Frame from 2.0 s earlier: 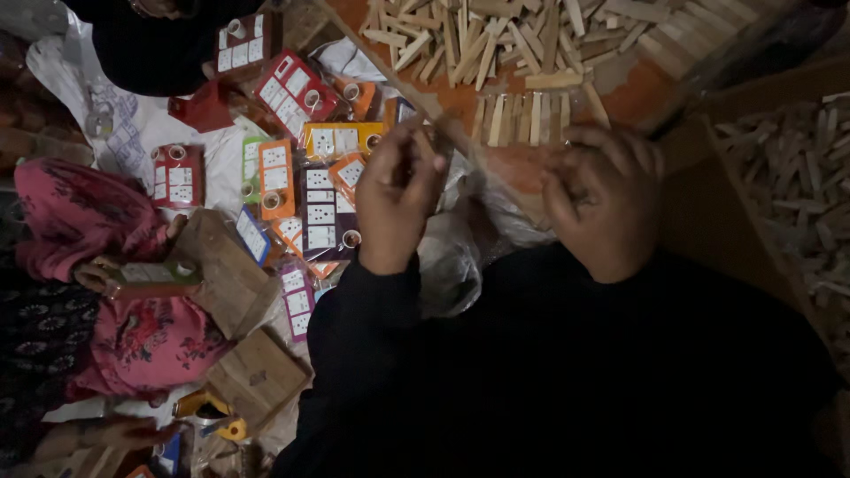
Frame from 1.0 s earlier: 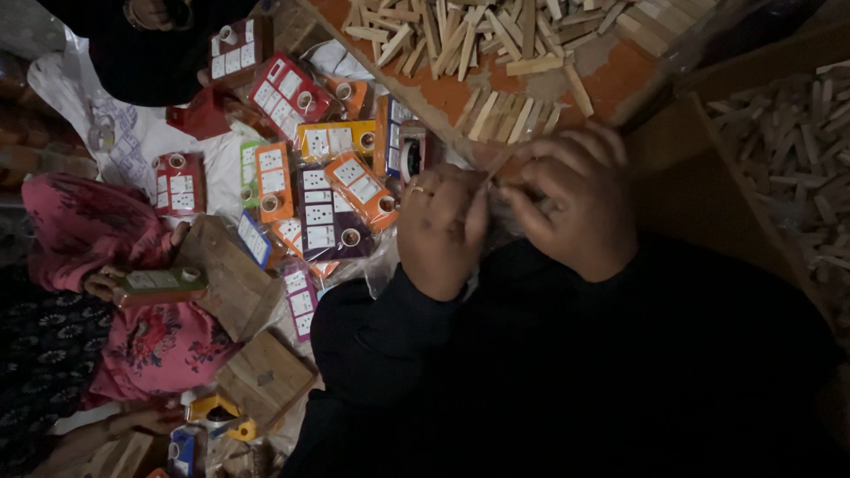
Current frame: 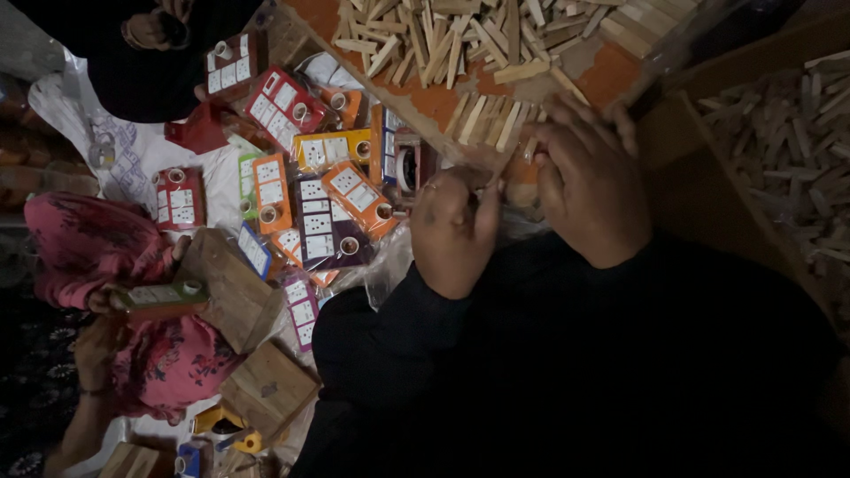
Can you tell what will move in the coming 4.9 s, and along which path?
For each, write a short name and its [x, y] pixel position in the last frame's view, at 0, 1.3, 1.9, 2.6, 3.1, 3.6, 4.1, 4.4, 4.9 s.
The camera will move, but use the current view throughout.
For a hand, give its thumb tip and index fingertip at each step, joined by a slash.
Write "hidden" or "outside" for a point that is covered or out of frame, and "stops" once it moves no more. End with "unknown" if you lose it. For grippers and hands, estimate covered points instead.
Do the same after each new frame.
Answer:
clear plastic pouch of wooden sticks: [490, 134] [506, 128] [511, 124] [500, 131] [501, 134] [493, 130] stops
small wooden stick: [503, 161] [517, 136] hidden hidden hidden hidden hidden hidden hidden
small wooden stick: hidden hidden hidden hidden [427, 25] [452, 194] [494, 168] [501, 158] [508, 150]
left hand: [496, 183]/[476, 190] [489, 155]/[497, 123] [499, 144]/[499, 125] [464, 120]/[457, 119] [437, 48]/[417, 23] [433, 206]/[428, 200] [481, 193]/[467, 198] [496, 182]/[474, 187] [489, 190]/[493, 175]
right hand: [546, 153]/[532, 132] [544, 160]/[545, 150] stops

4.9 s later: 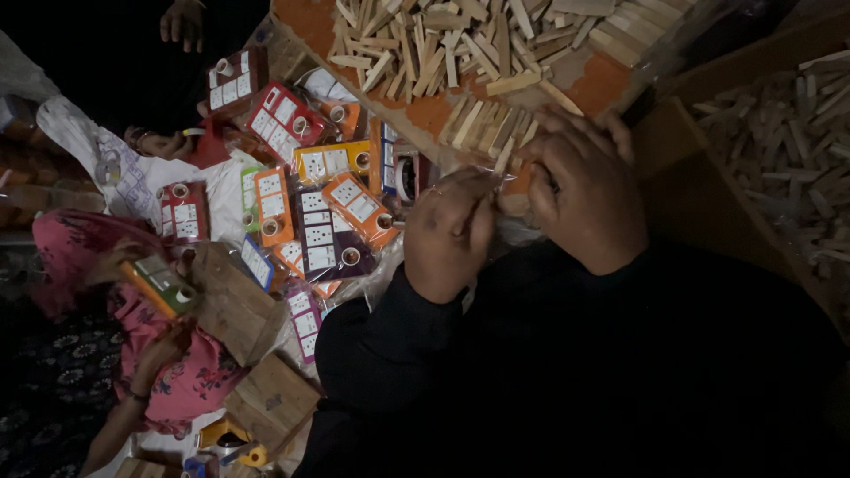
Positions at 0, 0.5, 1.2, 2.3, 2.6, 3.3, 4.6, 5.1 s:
small wooden stick: hidden hidden hidden [434, 199] [469, 199] [448, 209] [502, 164] hidden
left hand: [486, 198]/[489, 183] [496, 169]/[498, 137] [468, 185]/[477, 132] [424, 212]/[420, 201] [455, 212]/[450, 204] [440, 223]/[425, 217] [489, 198]/[481, 190] [499, 169]/[501, 133]

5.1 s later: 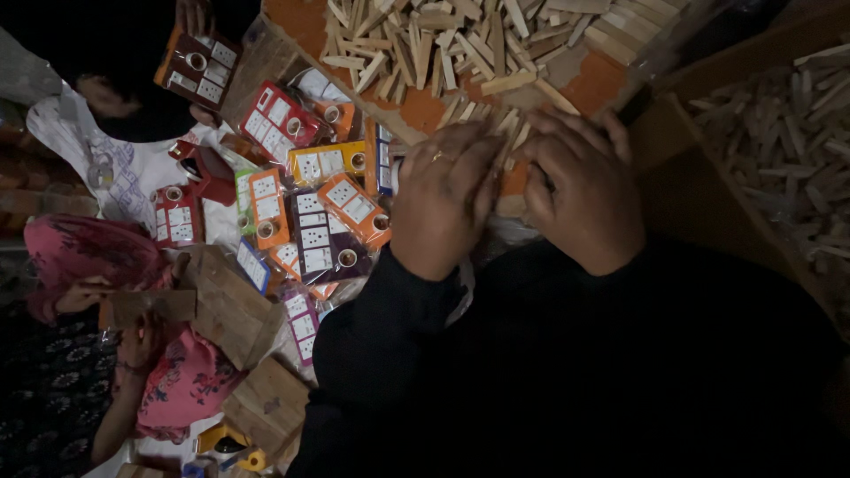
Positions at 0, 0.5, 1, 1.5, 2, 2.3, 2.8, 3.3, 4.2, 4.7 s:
clear plastic pouch of wooden sticks: [497, 130] [493, 125] [492, 145] [487, 144] [481, 139] [481, 139] [480, 136] [478, 138] [478, 137] [489, 127]
small wooden stick: hidden hidden hidden [417, 75] [440, 215] [467, 190] [488, 174] [485, 174] [494, 168] [506, 158]
left hand: [496, 170]/[498, 134] [498, 170]/[500, 141] [475, 68]/[463, 82] [427, 84]/[420, 87] [435, 224]/[428, 216] [457, 204]/[449, 194] [477, 190]/[464, 184] [476, 189]/[462, 186] [469, 190]/[455, 182] [493, 176]/[497, 145]
right hand: [535, 171]/[533, 158] [537, 171]/[534, 154] [534, 172]/[530, 159] [534, 169]/[532, 160] [537, 169]/[532, 150] [537, 168]/[532, 148] [537, 169]/[529, 145] [536, 169]/[521, 146] [534, 169]/[522, 145] [539, 174]/[528, 138]

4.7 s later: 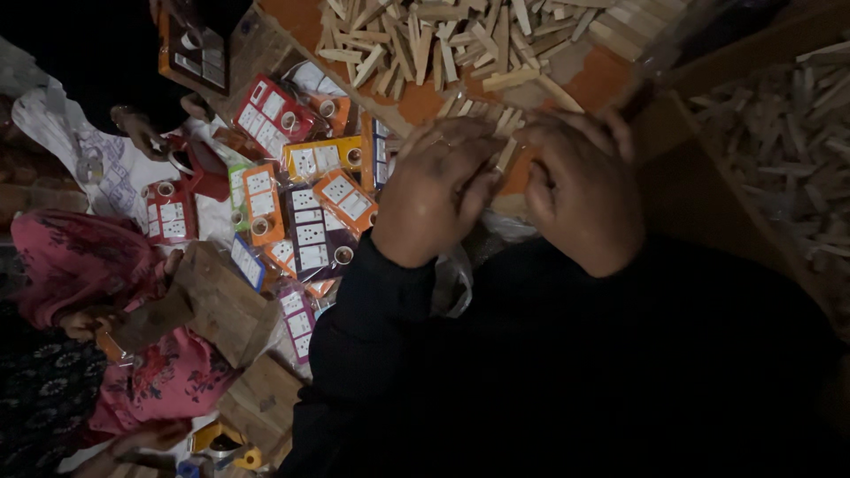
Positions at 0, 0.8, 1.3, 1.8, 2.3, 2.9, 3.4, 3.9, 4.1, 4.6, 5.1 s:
clear plastic pouch of wooden sticks: [489, 122] [502, 130] [504, 129] [503, 129] [505, 131] [484, 136] stops
small wooden stick: hidden hidden hidden hidden hidden hidden hidden [465, 193] [436, 187] [471, 183] [472, 149]
left hand: [493, 172]/[497, 141] [498, 167]/[495, 144] [500, 159]/[496, 137] [504, 158]/[498, 132] [496, 161]/[498, 133] [389, 66]/[386, 51] [394, 170]/[384, 170] [456, 220]/[446, 215] [429, 212]/[420, 212] [472, 209]/[458, 210] [479, 176]/[462, 183]
right hand: [539, 170]/[528, 133] [491, 212]/[526, 168] [498, 201]/[513, 184] [515, 191]/[523, 186] [525, 203]/[525, 186] [509, 200]/[541, 157] [511, 187]/[532, 165] [512, 180]/[526, 173] [514, 181]/[528, 175] [512, 181]/[526, 172] [507, 176]/[517, 168]

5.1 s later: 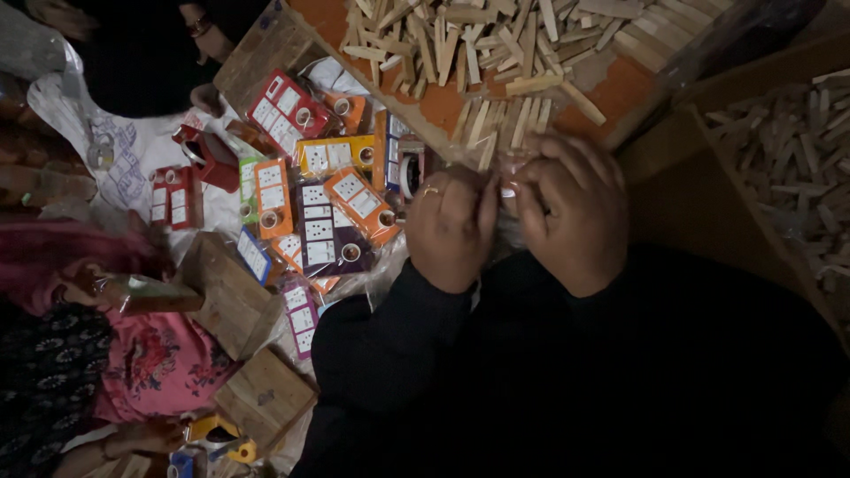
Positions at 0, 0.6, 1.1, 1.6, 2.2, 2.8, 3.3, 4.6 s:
small wooden stick: [487, 153] [495, 143] [503, 127] hidden hidden hidden hidden hidden
small wooden stick: hidden hidden hidden hidden hidden [483, 203] [472, 176] [448, 199]
left hand: [493, 180]/[476, 185] [482, 174]/[470, 149] [485, 160]/[491, 134] [483, 174]/[492, 134] [429, 51]/[416, 52] [475, 216]/[465, 208] [473, 182]/[459, 175] [442, 212]/[437, 203]

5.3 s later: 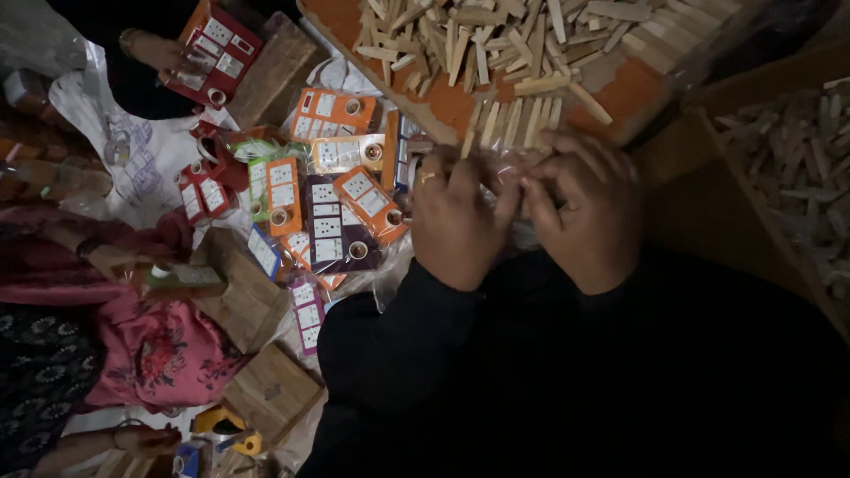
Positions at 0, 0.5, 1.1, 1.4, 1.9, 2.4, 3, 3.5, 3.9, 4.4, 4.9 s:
small wooden stick: [467, 145] [452, 159] [469, 150] [449, 162] [428, 176] [485, 174] [495, 180] hidden hidden hidden hidden
left hand: [511, 177]/[484, 178] [473, 175]/[456, 175] [494, 169]/[479, 161] [461, 184]/[452, 182] [426, 214]/[431, 189] [477, 211]/[474, 204] [495, 208]/[477, 200] [494, 174]/[481, 172] [487, 173]/[481, 164] [488, 167]/[491, 138] [495, 148]/[497, 126]

